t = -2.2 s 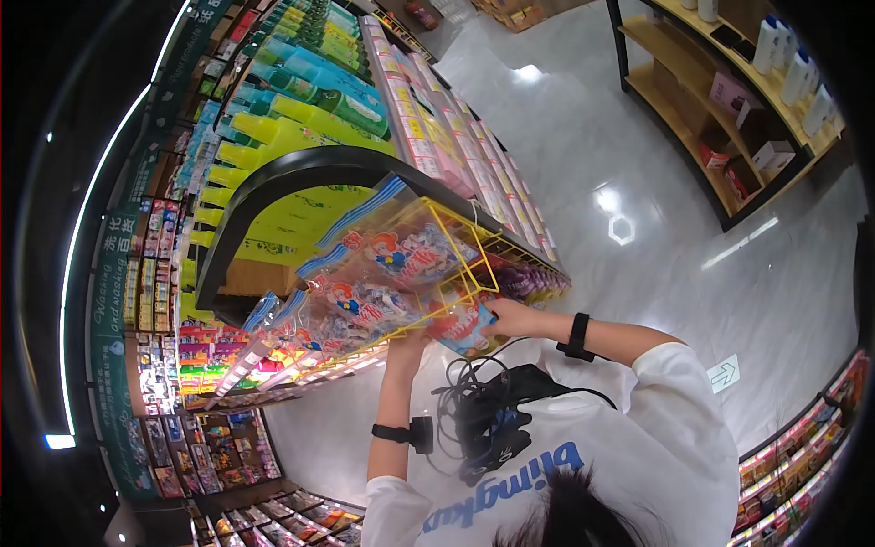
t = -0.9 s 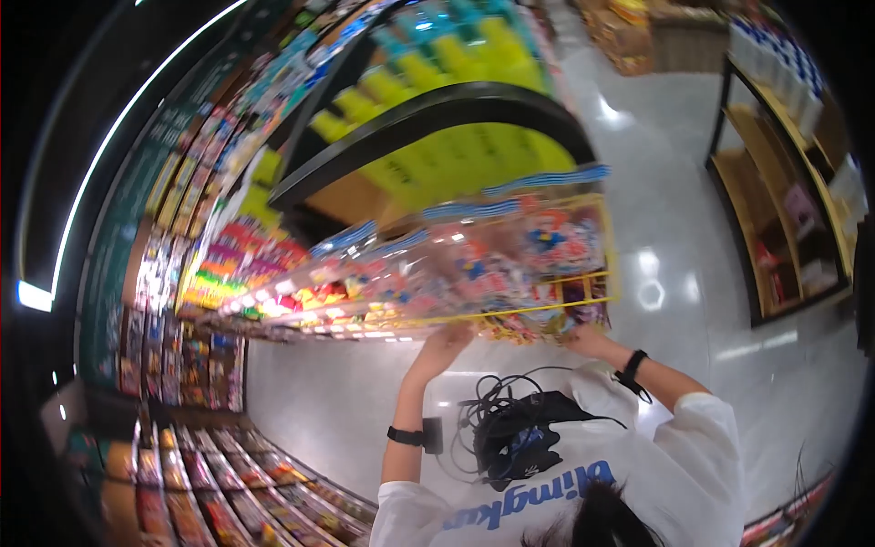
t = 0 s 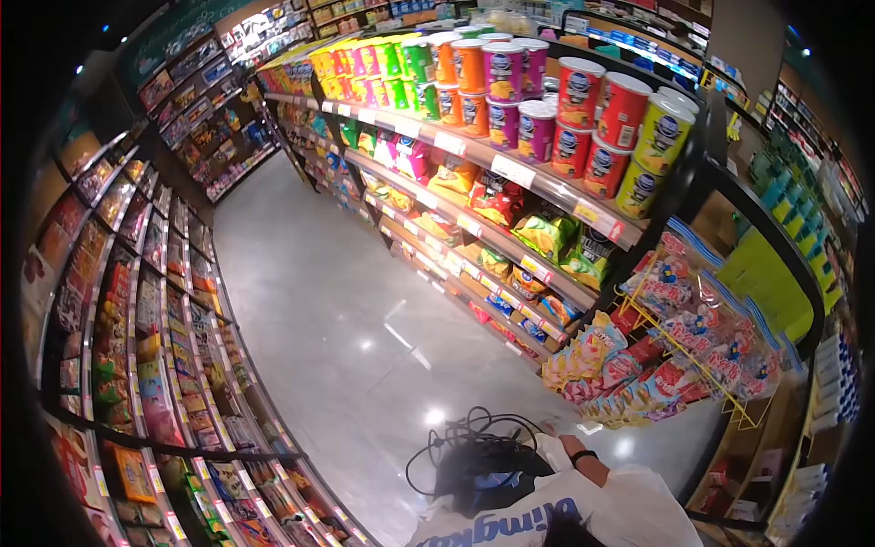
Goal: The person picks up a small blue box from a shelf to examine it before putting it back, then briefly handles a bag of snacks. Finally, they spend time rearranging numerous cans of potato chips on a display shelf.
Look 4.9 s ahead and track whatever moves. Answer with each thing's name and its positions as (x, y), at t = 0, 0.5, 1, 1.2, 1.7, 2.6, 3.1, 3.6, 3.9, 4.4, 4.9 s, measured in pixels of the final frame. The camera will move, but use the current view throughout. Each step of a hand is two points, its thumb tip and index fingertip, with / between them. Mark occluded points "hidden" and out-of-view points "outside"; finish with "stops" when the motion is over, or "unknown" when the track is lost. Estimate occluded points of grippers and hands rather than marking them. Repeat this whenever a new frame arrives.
green chip can with yellow lid: (413, 57) (413, 57) (413, 57) (413, 57) (413, 57) (413, 57) (413, 57) (419, 58) (417, 61) (424, 58) (432, 62)
left hand: (449, 510)/(445, 510) (418, 457)/(416, 456) (427, 441)/(422, 442) (416, 413)/(414, 413) (352, 353)/(351, 355) (400, 98)/(396, 94) (420, 99)/(404, 87) stops
right hand: (557, 440)/(558, 441) (535, 405)/(536, 406) (500, 340)/(504, 344) (503, 331)/(505, 336) (477, 313)/(482, 315) (411, 116)/(424, 104) (413, 112)/(421, 95) stops

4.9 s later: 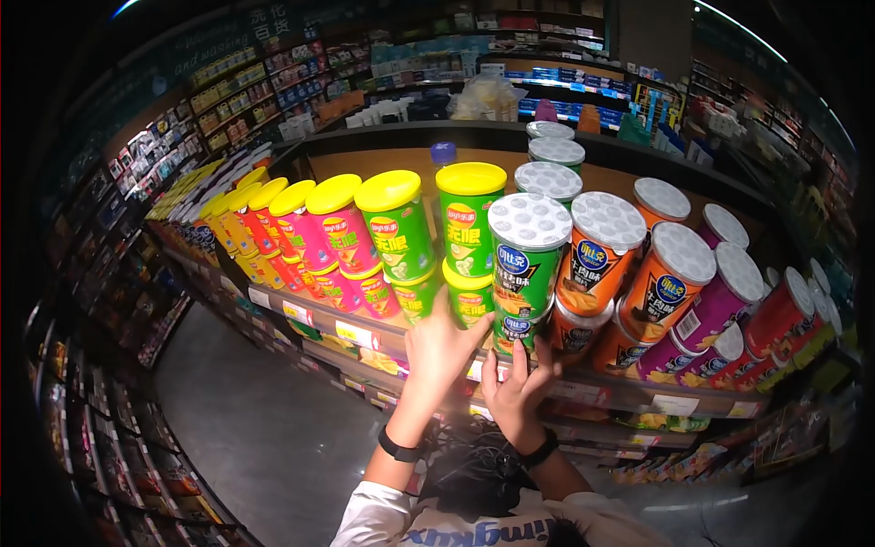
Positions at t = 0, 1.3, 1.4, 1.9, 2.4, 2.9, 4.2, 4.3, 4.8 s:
green chip can with yellow lid: (470, 217) (440, 219) (438, 222) (430, 230) (439, 240) (449, 241) stops
green chip can with yellow lid: (470, 298) (475, 296) (473, 296) (468, 306) (463, 317) stops
green chip can with yellow lid: (396, 224) (396, 224) (396, 224) (396, 224) (396, 224) (396, 224) (414, 220) (409, 219) (407, 219)
left hand: (488, 317)/(444, 286) (485, 321)/(450, 290) (485, 321)/(448, 290) (477, 329)/(447, 298) (470, 340)/(446, 305) (472, 343)/(444, 300) (414, 336)/(401, 287) (419, 344)/(398, 284) (411, 345)/(390, 277)
right hand: (494, 356)/(519, 343) (463, 231)/(449, 196) (461, 232)/(445, 204) (447, 241)/(436, 216) (449, 257)/(433, 224) (533, 329)/(563, 308) (401, 326)/(432, 293) (388, 323)/(423, 293) (385, 322)/(416, 293)

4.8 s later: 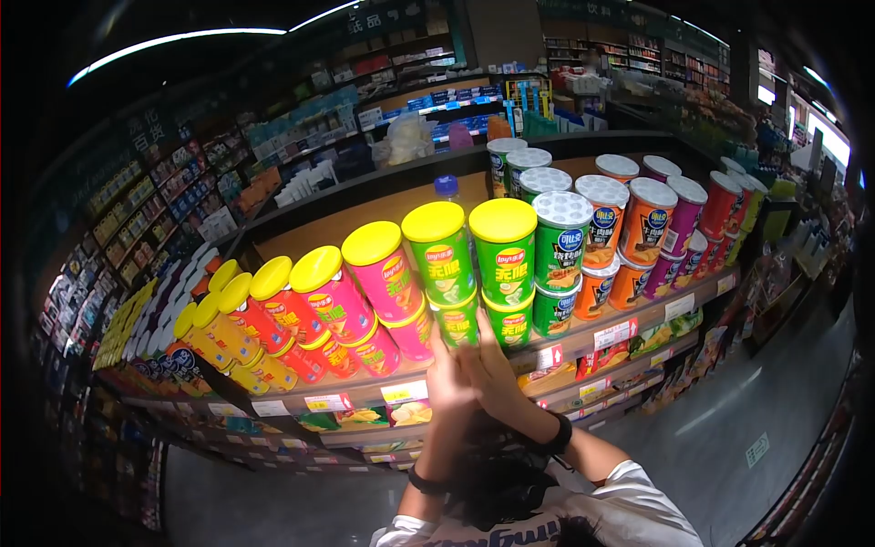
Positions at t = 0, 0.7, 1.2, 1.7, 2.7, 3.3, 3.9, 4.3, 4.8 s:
left hand: (485, 362)/(432, 315) (480, 358)/(435, 321) (478, 364)/(445, 334) (480, 367)/(439, 343) (437, 373)/(388, 343) (430, 375)/(407, 352) (437, 367)/(385, 337) (441, 371)/(388, 334) (443, 377)/(391, 342)
right hand: (464, 349)/(469, 315) (460, 351)/(480, 313) (467, 357)/(479, 319) (467, 361)/(479, 319) (415, 376)/(435, 331) (406, 372)/(432, 327) (394, 358)/(411, 312) (400, 365)/(428, 309) (388, 362)/(422, 307)

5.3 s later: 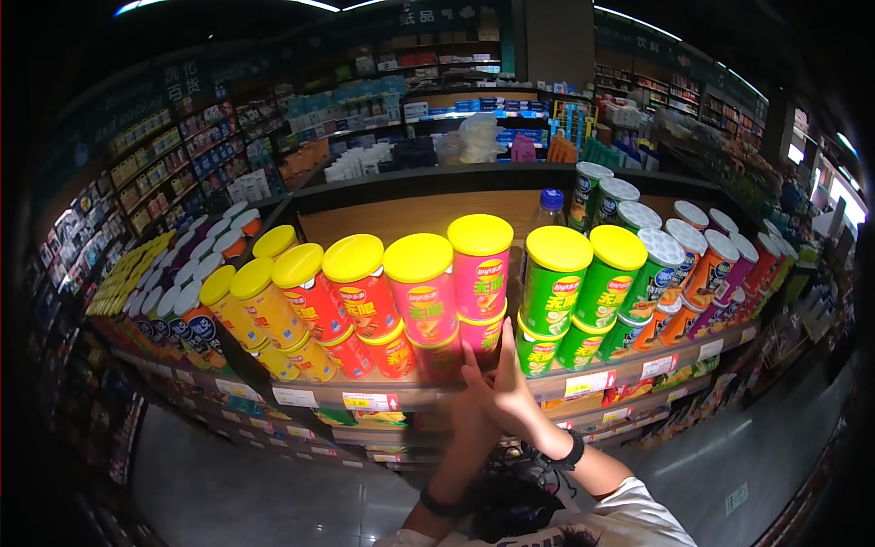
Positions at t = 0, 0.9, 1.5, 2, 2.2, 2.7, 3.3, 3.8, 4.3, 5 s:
pink chip can with yellow lid: (480, 267) (479, 266) (481, 267) (485, 269) (487, 273) (486, 279) (487, 285) stops
pink chip can with yellow lid: (481, 336) (481, 336) (481, 337) (484, 343) (485, 347) (485, 355) stops
left hand: (514, 390)/(462, 347) (511, 382)/(495, 355) (504, 389)/(455, 348) (507, 393)/(457, 348) (508, 393)/(457, 349) (509, 397)/(460, 355) (509, 403)/(462, 361) (507, 392)/(464, 360) (493, 399)/(454, 364) (492, 400)/(456, 361)
right hand: (467, 373)/(508, 317) (466, 359)/(509, 305) (469, 364)/(506, 316) (471, 371)/(511, 322) (469, 379)/(506, 328) (473, 397)/(512, 341) (474, 405)/(516, 347) (539, 373)/(541, 357) (534, 285)/(514, 263) (590, 280)/(592, 262)

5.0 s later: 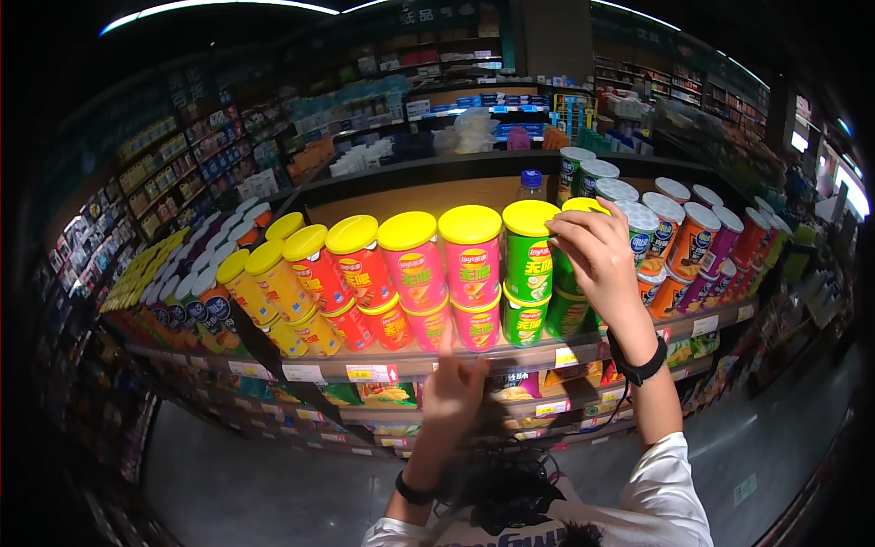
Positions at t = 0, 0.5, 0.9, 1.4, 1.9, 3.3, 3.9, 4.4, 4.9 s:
left hand: (481, 365)/(446, 327) (495, 371)/(468, 333) (519, 380)/(507, 342) (430, 339)/(416, 332) (456, 333)/(409, 327) (453, 334)/(414, 337) (404, 329)/(365, 324) stops
right hand: (559, 242)/(557, 225) (565, 242)/(568, 227) (624, 266)/(633, 233) (599, 282)/(621, 238) (561, 360)/(564, 332) (551, 385)/(563, 351) (557, 393)/(567, 362) (556, 394)/(563, 364) (493, 409)/(486, 387)

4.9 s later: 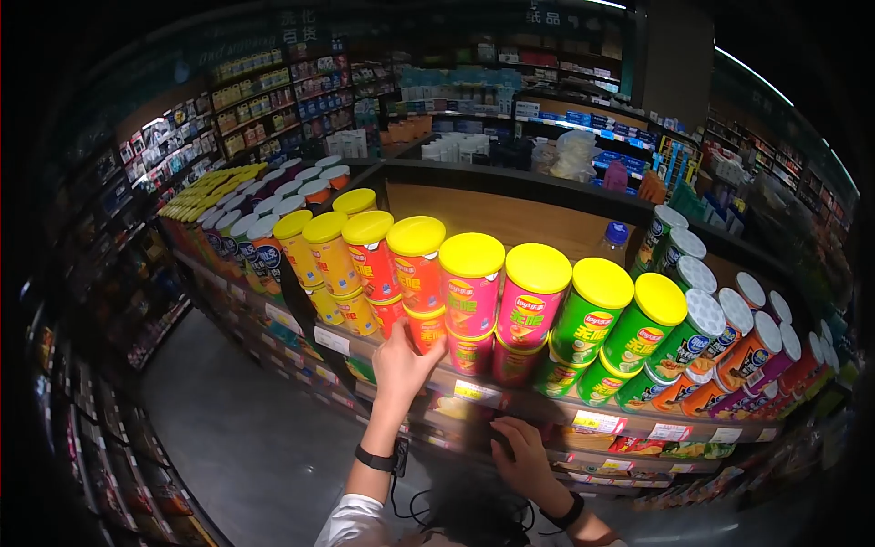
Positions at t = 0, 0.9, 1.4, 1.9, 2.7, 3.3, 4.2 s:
red chip can with yellow lid: (420, 264) (428, 264) (432, 264) (431, 245) (391, 233) (393, 235) (408, 241)
red chip can with yellow lid: (427, 330) (425, 329) (424, 326) (432, 313) (420, 308) stops
left hand: (442, 339)/(406, 321) (410, 374)/(408, 328) (418, 381)/(410, 325) (406, 370)/(410, 327) (406, 339)/(410, 323) (402, 332)/(417, 294) (403, 317)/(409, 309)
right hand: (494, 446)/(496, 425) (398, 366)/(445, 343) (408, 358)/(446, 335) (408, 353)/(422, 329) (421, 247)/(422, 232) (422, 261)/(418, 240) (433, 257)/(432, 245)

